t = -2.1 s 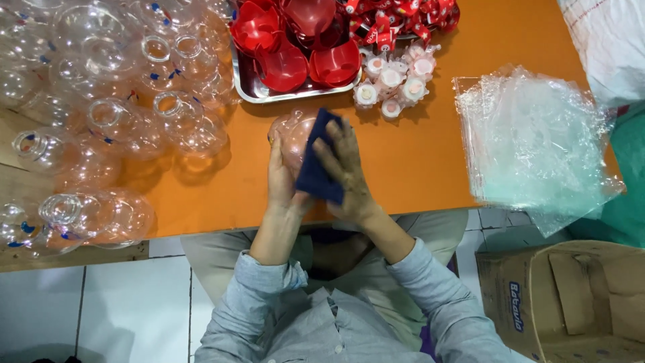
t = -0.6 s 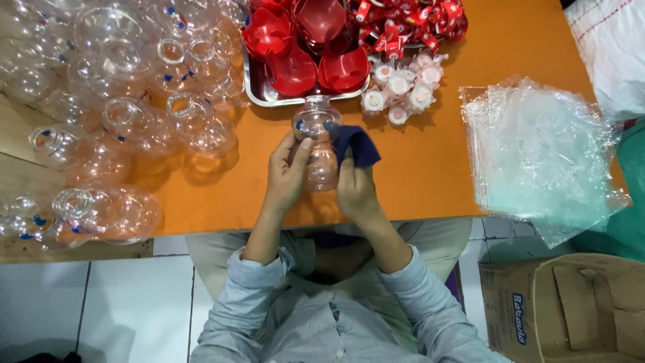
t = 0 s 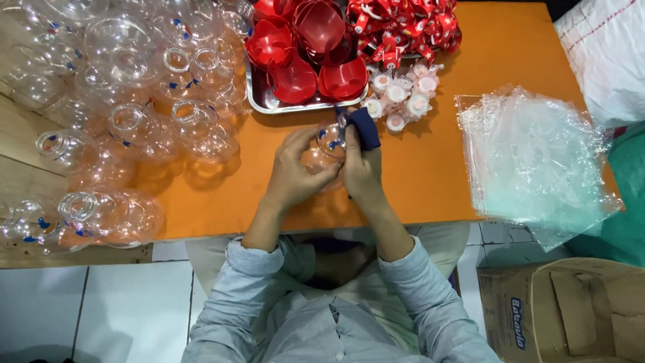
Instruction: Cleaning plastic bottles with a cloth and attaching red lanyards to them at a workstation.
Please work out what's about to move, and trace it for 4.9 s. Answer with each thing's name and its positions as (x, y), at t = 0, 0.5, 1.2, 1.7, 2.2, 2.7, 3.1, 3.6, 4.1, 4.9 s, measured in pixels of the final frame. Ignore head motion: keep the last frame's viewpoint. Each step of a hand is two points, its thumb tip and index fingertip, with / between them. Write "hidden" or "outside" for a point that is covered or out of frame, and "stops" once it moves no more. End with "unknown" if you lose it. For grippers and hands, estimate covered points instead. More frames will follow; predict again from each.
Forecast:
clear snowman-shaped plastic bottle: (328, 151) (313, 164) (336, 165) (328, 144) (321, 135) (308, 139) (304, 122) (307, 142) (316, 165) (328, 186)
navy blue cloth: (363, 129) (322, 142) (362, 130) (358, 151) (356, 144) (332, 142) (307, 163) (354, 148) (354, 163) (364, 178)
left hand: (337, 166)/(323, 131) (318, 178)/(316, 148) (339, 181)/(326, 146) (342, 165)/(305, 133) (339, 144)/(306, 117) (314, 128)/(312, 122) (274, 108)/(295, 101) (256, 114)/(296, 106) (316, 152)/(310, 136) (340, 198)/(334, 141)
right hand: (350, 136)/(350, 117) (314, 150)/(309, 128) (363, 127)/(333, 111) (349, 137)/(334, 137) (343, 146)/(330, 138) (319, 155)/(324, 130) (292, 198)/(289, 165) (324, 193)/(325, 187) (320, 216)/(327, 169) (334, 212)/(331, 184)

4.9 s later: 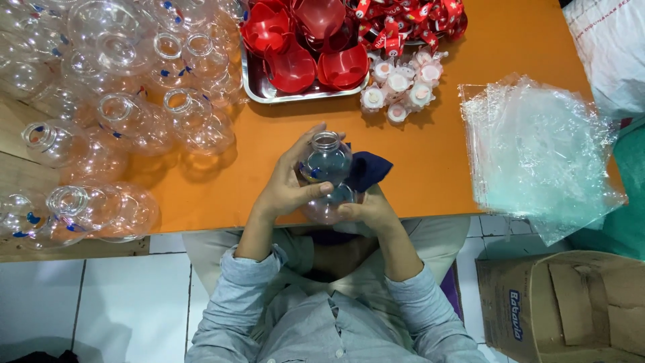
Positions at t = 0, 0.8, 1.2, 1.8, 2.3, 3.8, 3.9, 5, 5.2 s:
clear snowman-shaped plastic bottle: (328, 178) (302, 148) (301, 132) (311, 125) (312, 125) (306, 138) (303, 142) (290, 137) (294, 138)
navy blue cloth: (365, 171) (338, 180) (366, 160) (377, 150) (360, 144) stops
red plastic cape piece: (343, 67) (343, 67) (343, 67) (343, 67) (343, 67) (348, 124) (342, 136) (313, 135) (319, 140)
left hand: (339, 192)/(333, 132) (326, 153)/(288, 118) (327, 138)/(277, 101) (337, 139)/(291, 99) (334, 135)/(293, 98) (316, 149)/(304, 118) (310, 149)/(305, 120) (295, 137)/(289, 103) (305, 147)/(289, 96)
right hand: (333, 205)/(330, 177) (333, 192)/(328, 169) (378, 156)/(376, 143) (375, 155)/(421, 127) (380, 116)/(400, 92) (345, 91)/(331, 82) (337, 106)/(325, 94) (330, 120)/(311, 107) (331, 114)/(316, 119)

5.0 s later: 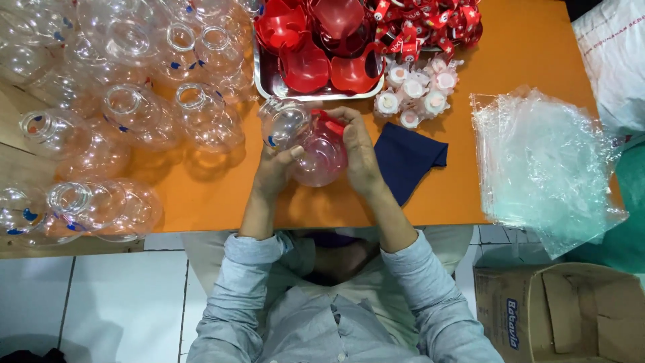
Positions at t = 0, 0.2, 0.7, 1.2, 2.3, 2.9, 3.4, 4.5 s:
clear snowman-shaped plastic bottle: (304, 143) (309, 145) (310, 140) (309, 146) (317, 160) (322, 160) (320, 164) (316, 144)
red plastic cape piece: (328, 141) (333, 147) (339, 143) (338, 143) (352, 138) (349, 144) (350, 145) (333, 138)
left hand: (310, 143)/(305, 107) (320, 155)/(307, 101) (316, 156)/(309, 130) (334, 163)/(316, 116) (339, 179)/(327, 127) (344, 184)/(322, 129) (336, 192)/(325, 137) (326, 160)/(311, 103)
right hand: (348, 129)/(327, 113) (349, 122)/(331, 125) (322, 157)/(335, 122) (324, 160)/(331, 126) (350, 144)/(343, 108) (346, 154)/(339, 119) (344, 153)/(334, 120) (325, 191)/(336, 112)

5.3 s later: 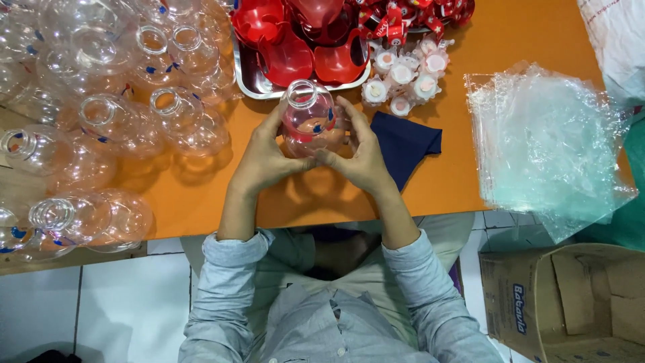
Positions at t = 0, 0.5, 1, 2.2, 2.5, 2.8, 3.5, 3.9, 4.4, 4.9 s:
red plastic cape piece: (307, 125) (306, 121) (305, 121) (308, 118) (308, 117) (308, 116) (309, 114) stops
left hand: (327, 165)/(306, 101) (319, 164)/(301, 95) (309, 164)/(295, 96) (316, 160)/(295, 102) (313, 161)/(292, 102) (312, 162)/(291, 97) (314, 160)/(291, 103) (311, 158)/(291, 101) (311, 158)/(279, 93) (309, 154)/(284, 97)
right hand: (316, 153)/(340, 95) (310, 150)/(340, 104) (302, 153)/(339, 112) (300, 157)/(333, 102) (298, 157)/(332, 104) (301, 157)/(338, 106) (304, 155)/(337, 106) (300, 153)/(333, 106) (304, 153)/(340, 102) (307, 147)/(338, 97)

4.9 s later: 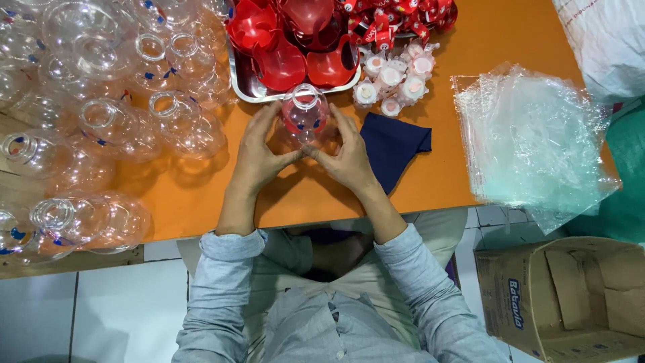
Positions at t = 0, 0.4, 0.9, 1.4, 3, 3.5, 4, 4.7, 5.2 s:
red printed lanyard with ring: hidden hidden hidden hidden outside outside (445, 46) (350, 72) (365, 97)
left hand: (306, 156)/(281, 103) (309, 157)/(281, 100) (310, 158)/(280, 98) (313, 155)/(280, 97) outside outside outside (322, 45)/(305, 26) (324, 31)/(314, 27)
right hand: (303, 149)/(332, 102) (303, 148)/(331, 99) (306, 149)/(333, 98) (406, 4)/outside unknown

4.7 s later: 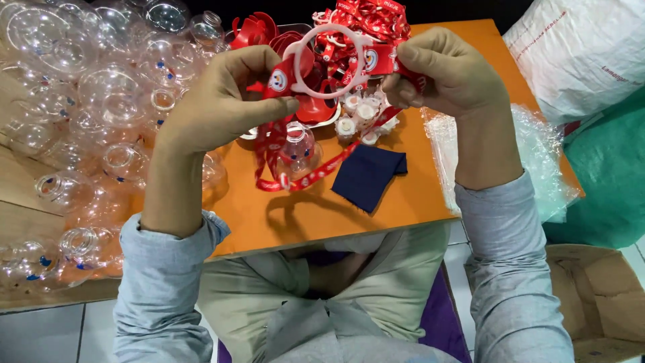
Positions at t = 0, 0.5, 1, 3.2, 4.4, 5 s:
red printed lanyard with ring: (322, 121) (337, 139) (346, 121) (400, 74) (380, 101) (336, 116)
left hand: (299, 104)/(286, 91) (301, 91)/(293, 89) (306, 94)/(311, 69) (279, 132)/(271, 99) (253, 130)/(247, 118) (181, 170)/(180, 152)
right hand: (400, 53)/(388, 85) (392, 36)/(400, 68) (400, 43)/(386, 22) (607, 1)/(606, 10) (525, 15)/(486, 40) (484, 10)/(453, 19)

